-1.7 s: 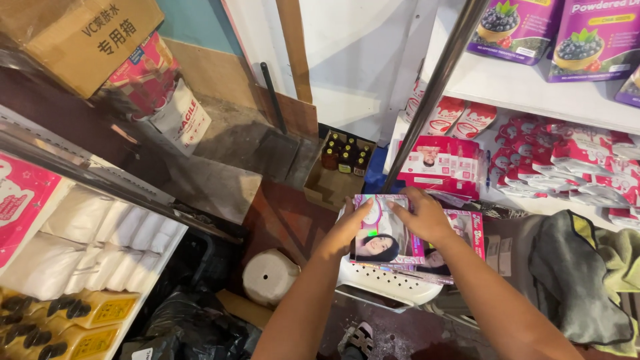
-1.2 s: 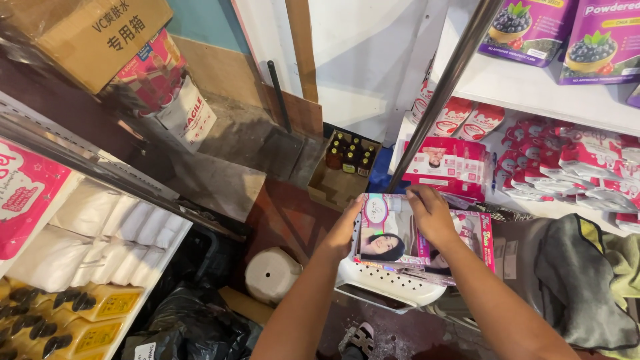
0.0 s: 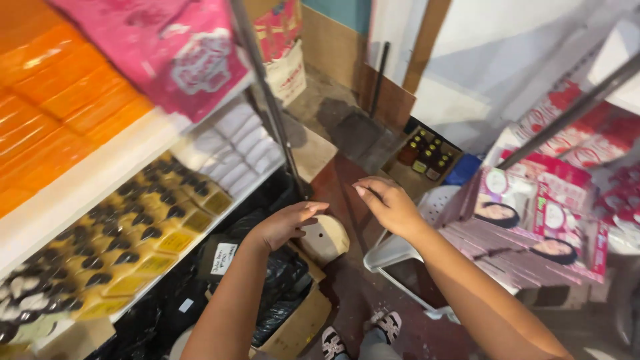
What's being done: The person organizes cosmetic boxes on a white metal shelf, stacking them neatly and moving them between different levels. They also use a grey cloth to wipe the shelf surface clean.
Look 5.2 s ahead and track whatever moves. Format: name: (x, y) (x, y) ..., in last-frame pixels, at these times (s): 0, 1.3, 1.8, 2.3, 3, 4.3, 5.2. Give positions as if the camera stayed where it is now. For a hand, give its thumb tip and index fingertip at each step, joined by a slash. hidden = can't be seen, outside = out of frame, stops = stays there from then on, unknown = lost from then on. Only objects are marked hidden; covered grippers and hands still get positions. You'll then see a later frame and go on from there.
left hand: (316, 206)/(327, 205) outside unknown
right hand: (361, 191)/(357, 185) outside unknown

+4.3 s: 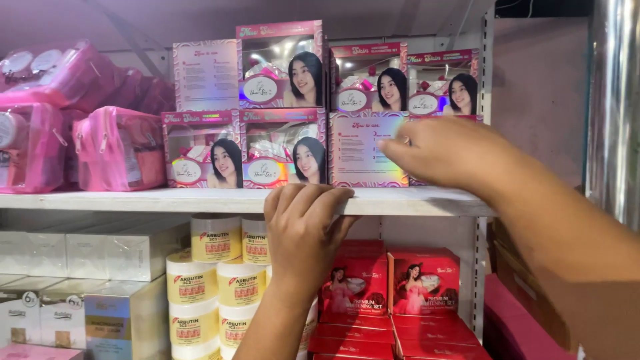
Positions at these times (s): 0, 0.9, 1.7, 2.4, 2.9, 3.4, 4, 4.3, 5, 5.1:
pink holographic skincare box 1: (368, 150) (362, 160) (386, 186) (377, 181) stops
pink holographic skincare box 2: (368, 78) (368, 78) (368, 78) (360, 80) (365, 86) (375, 120) (373, 158) stops
left hand: (357, 214)/(347, 190) (371, 199)/(320, 121) (384, 186)/(337, 126) (368, 147)/(329, 108) (377, 155)/(338, 106) (334, 109)/(304, 80) (365, 162)/(327, 140) (361, 148)/(329, 125) (365, 156)/(333, 125) (365, 158)/(330, 123)
right hand: (385, 152)/(403, 133) (381, 180)/(389, 128) (381, 113)/(392, 88) (377, 110)/(393, 98) (376, 106)/(385, 97) (419, 132)/(417, 100) (433, 144)/(426, 116) (448, 140)/(427, 105) (448, 141)/(438, 104) (455, 128)/(451, 107)

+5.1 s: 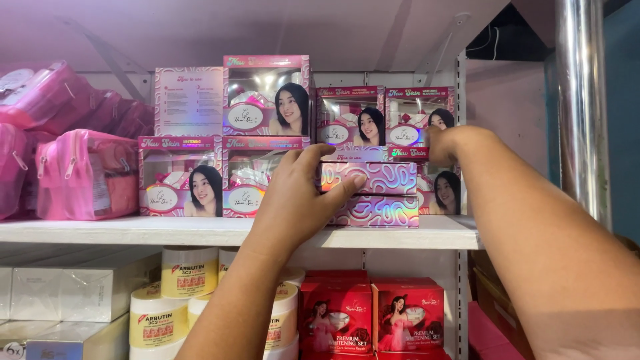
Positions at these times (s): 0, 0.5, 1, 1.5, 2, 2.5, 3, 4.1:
pink holographic skincare box 2: (369, 178) (388, 172) stops
pink holographic skincare box 3: (419, 116) (428, 109) (432, 109) (429, 106) (430, 108) (434, 106) (426, 105) (386, 126)
left hand: (361, 181)/(325, 147) (380, 188)/(356, 142) (401, 127)/(380, 108) (382, 150)/(351, 144) (385, 147)/(357, 143) (386, 149)/(359, 145) (382, 148)/(361, 144) (396, 203)/(343, 109)
right hand: (440, 155)/(434, 135) (422, 121)/(435, 126) (419, 124)/(436, 117) (427, 136)/(444, 138) (436, 129)/(459, 123) (447, 123)/(470, 112) (434, 124)/(448, 122) (411, 103)/(404, 121)

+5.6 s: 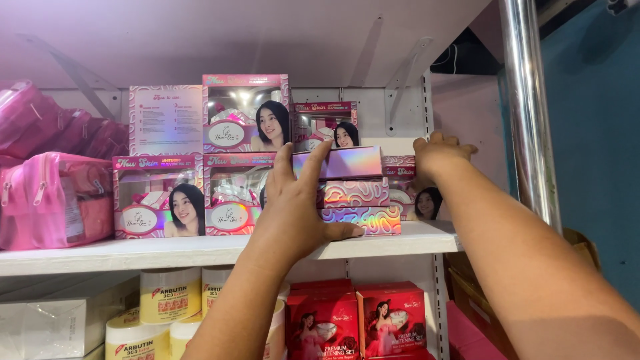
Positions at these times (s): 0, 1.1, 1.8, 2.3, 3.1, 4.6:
pink holographic skincare box 1: (360, 221) (360, 221) (358, 236) (379, 247) (396, 247) outside
pink holographic skincare box 2: (353, 193) (353, 193) (364, 211) (388, 226) (406, 223) hidden
pink holographic skincare box 3: (340, 163) (336, 168) (342, 171) (356, 170) (379, 162) outside
pink holographic skincare box 4: (414, 186) (330, 135) (354, 150) (380, 160) (405, 152) outside
left hand: (359, 238)/(328, 138) (305, 149)/(273, 146) (340, 177)/(275, 139) (372, 189)/(292, 129) (358, 147)/(307, 113) outside
right hand: (413, 197)/(423, 146) (378, 146)/(342, 109) (380, 136)/(393, 135) (398, 133)/(359, 147) (424, 122)/(387, 132) outside

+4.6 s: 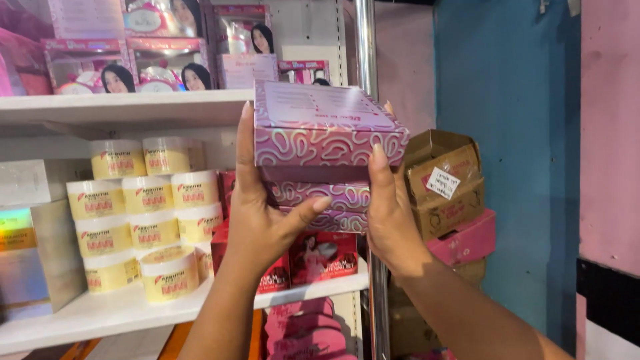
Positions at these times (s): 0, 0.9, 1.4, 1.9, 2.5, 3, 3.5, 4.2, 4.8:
pink holographic skincare box 1: (330, 221) outside outside outside outside outside outside outside outside
pink holographic skincare box 2: (326, 195) outside outside outside outside outside outside outside outside
pink holographic skincare box 3: (320, 175) outside outside outside outside outside outside outside outside
pink holographic skincare box 4: (326, 122) (347, 297) outside outside outside outside outside outside outside
left hand: (329, 203)/(243, 118) outside/(263, 305) outside outside outside outside outside outside outside
right hand: (381, 150)/(384, 113) (405, 349)/(399, 295) outside outside outside outside outside outside outside

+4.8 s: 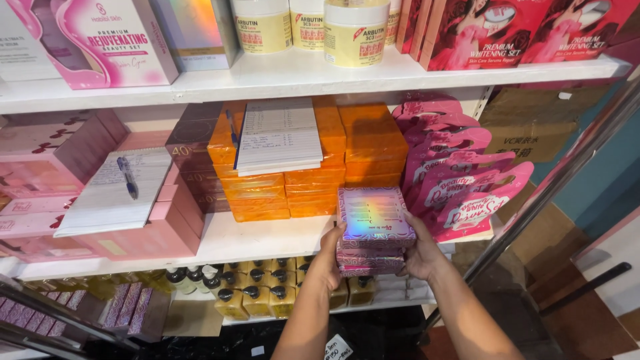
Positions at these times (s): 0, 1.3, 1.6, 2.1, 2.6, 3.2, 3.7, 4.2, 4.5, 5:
pink holographic skincare box 1: (372, 271) hidden hidden hidden hidden hidden hidden hidden outside outside
pink holographic skincare box 2: (372, 262) hidden hidden hidden hidden hidden hidden hidden outside outside
pink holographic skincare box 4: (375, 216) outside outside outside outside outside outside outside stops
left hand: (343, 224)/(341, 230) outside/(270, 359) outside outside outside outside outside outside outside/(259, 355) outside/(330, 349)
right hand: (409, 214)/(384, 227) (324, 351)/(316, 325) outside/(293, 336) outside/(233, 359) outside outside outside outside/(239, 338) outside/(283, 330) (357, 355)/(347, 321)

